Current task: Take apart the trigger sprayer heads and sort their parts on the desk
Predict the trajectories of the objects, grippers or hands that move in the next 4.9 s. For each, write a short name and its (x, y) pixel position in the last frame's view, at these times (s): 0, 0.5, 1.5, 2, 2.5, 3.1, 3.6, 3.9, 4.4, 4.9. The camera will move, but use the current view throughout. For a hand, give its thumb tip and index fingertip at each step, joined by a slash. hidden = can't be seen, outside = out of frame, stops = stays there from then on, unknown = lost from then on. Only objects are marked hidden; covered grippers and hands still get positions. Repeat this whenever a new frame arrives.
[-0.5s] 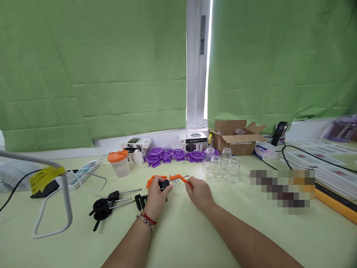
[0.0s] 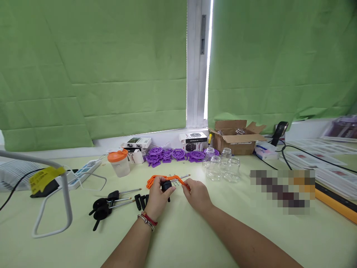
black sprayer head with metal rod: (167, 185) (168, 186) (171, 187) (172, 188) (173, 189) (175, 190) (174, 191) (173, 191) (176, 193) (179, 188)
orange trigger lever: (176, 178) (175, 181) (176, 182) (176, 182) (175, 184) (177, 183) (176, 184) (176, 183) (176, 187) (184, 184)
left hand: (174, 186)/(167, 182) (175, 187)/(168, 180) (177, 192)/(171, 181) (178, 193)/(174, 182) (179, 194)/(175, 182) (171, 183)/(177, 180) (171, 186)/(175, 181) (171, 185)/(173, 182) (175, 186)/(176, 185) (181, 197)/(179, 182)
right hand: (185, 185)/(185, 187) (183, 188)/(183, 190) (185, 190)/(185, 191) (185, 190)/(185, 192) (185, 189)/(185, 192) (186, 188)/(185, 190) (184, 190)/(185, 188) (178, 197)/(180, 184) (178, 195)/(176, 190) (182, 192)/(181, 184)

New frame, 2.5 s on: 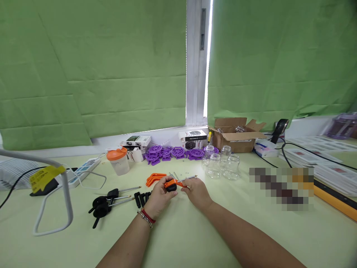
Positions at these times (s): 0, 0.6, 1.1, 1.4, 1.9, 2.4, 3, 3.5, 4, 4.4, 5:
black sprayer head with metal rod: (172, 187) (174, 188) (173, 189) (172, 189) (176, 191) (178, 186) (177, 187) (177, 187) (172, 185) (158, 174) (154, 173)
orange trigger lever: (175, 182) (176, 181) (176, 182) (175, 182) (176, 185) (183, 182) (183, 184) (183, 185) (180, 187) (166, 172) (161, 171)
left hand: (178, 192)/(175, 180) (170, 181)/(176, 178) (170, 184)/(174, 179) (170, 183)/(172, 180) (174, 184)/(175, 184) (180, 195)/(178, 180) (180, 191)/(176, 183) (181, 191)/(176, 183) (176, 187)/(171, 181) (159, 175)/(154, 172) (156, 173)/(150, 173)
right hand: (184, 187)/(184, 190) (185, 186)/(185, 187) (183, 188)/(184, 186) (177, 195)/(179, 182) (177, 193)/(175, 188) (181, 190)/(181, 182) (177, 193)/(179, 187) (177, 195)/(179, 187) (187, 179)/(187, 175) (188, 174)/(185, 174) (178, 174)/(174, 171)

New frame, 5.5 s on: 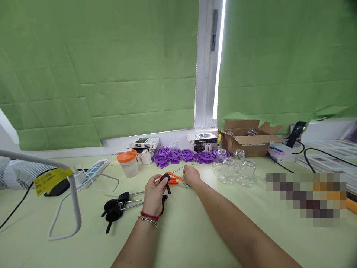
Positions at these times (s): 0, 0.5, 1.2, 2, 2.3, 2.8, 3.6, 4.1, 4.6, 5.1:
black sprayer head with metal rod: (166, 177) (166, 177) (166, 177) (189, 192) stops
orange trigger lever: (173, 175) (173, 174) (174, 175) (197, 190) (196, 189) (197, 190) (198, 193) stops
left hand: (168, 178)/(161, 176) (168, 177)/(161, 176) (169, 178)/(162, 176) (193, 196)/(188, 185) (191, 195)/(187, 185) (192, 197)/(188, 186) (193, 199)/(188, 189) (193, 198)/(187, 189) stops
right hand: (188, 178)/(185, 176) (186, 177)/(183, 176) (189, 169)/(187, 169) (193, 167)/(192, 166) (193, 169)/(192, 168) (191, 171)/(190, 170) (190, 175)/(189, 175) (190, 175)/(189, 175) (187, 180)/(187, 180) (186, 184)/(185, 183)

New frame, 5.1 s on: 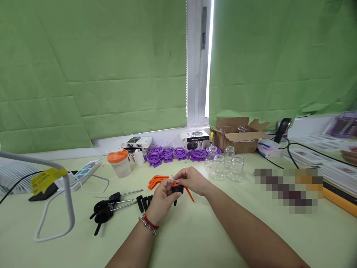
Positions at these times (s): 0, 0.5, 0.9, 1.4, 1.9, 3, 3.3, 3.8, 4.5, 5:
black sprayer head with metal rod: (178, 190) (178, 190) (178, 190) (169, 182) (143, 173) (153, 175) (154, 175) (159, 178) (170, 184) (172, 185)
orange trigger lever: (187, 191) (188, 191) (188, 192) (168, 179) (150, 168) (159, 169) (161, 169) (164, 170) (174, 177) (176, 177)
black plastic nozzle tube: hidden hidden hidden hidden (155, 198) (167, 190) (168, 188) (172, 187) (185, 191) (187, 192)
left hand: (182, 193)/(176, 184) (181, 193)/(177, 185) (181, 193)/(177, 184) (172, 184)/(168, 177) (146, 173)/(140, 174) (155, 175)/(150, 175) (158, 176)/(152, 176) (161, 178)/(155, 180) (174, 183)/(168, 186) (175, 184)/(169, 187)
right hand: (176, 182)/(175, 181) (178, 183)/(178, 185) (179, 183)/(176, 186) (176, 178)/(173, 180) (156, 215)/(152, 203) (168, 192)/(166, 190) (169, 189)/(167, 188) (173, 189)/(173, 187) (185, 195)/(184, 193) (187, 195)/(185, 194)

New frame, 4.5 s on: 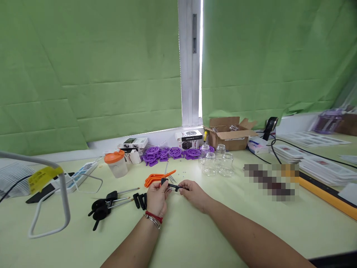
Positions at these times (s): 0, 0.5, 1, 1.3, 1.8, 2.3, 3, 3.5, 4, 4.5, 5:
black sprayer head with metal rod: (165, 182) (166, 182) (166, 181) (166, 182) (167, 182) (169, 182) (172, 178) (171, 176) stops
orange trigger lever: (169, 174) (171, 175) (171, 173) (172, 174) (172, 173) (174, 174) (178, 172) (178, 172) (177, 171) (175, 174) (170, 180)
left hand: (168, 180)/(163, 183) (170, 181)/(164, 184) (170, 181)/(165, 183) (171, 181)/(165, 183) (171, 182)/(166, 183) (175, 183)/(168, 183) (188, 198)/(172, 174) (187, 201)/(169, 172) (188, 199)/(169, 170) stops

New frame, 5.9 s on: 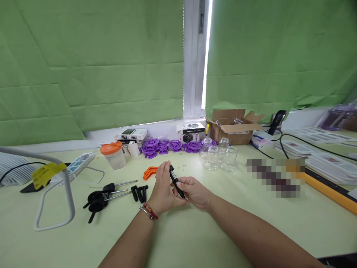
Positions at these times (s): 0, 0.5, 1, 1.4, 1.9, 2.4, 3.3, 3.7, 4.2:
black sprayer head with metal rod: (171, 169) (171, 170) (171, 171) (172, 171) (168, 171) (167, 173) (165, 177) (167, 179) (168, 181)
black plastic nozzle tube: (179, 190) (179, 189) (180, 189) (180, 188) (177, 185) (176, 185) stops
left hand: (184, 199)/(170, 161) (185, 198)/(170, 162) (187, 198)/(171, 163) (188, 197)/(171, 163) (185, 192)/(167, 163) (183, 190)/(166, 164) (180, 188)/(166, 169) (181, 189)/(169, 172) (181, 191)/(170, 174)
right hand: (178, 183)/(174, 188) (178, 183)/(173, 188) (179, 182)/(173, 187) (179, 182)/(173, 187) (186, 172)/(185, 174) (186, 171)/(184, 168) (183, 168)/(182, 171) (179, 179)/(174, 181) (179, 182)/(175, 183)

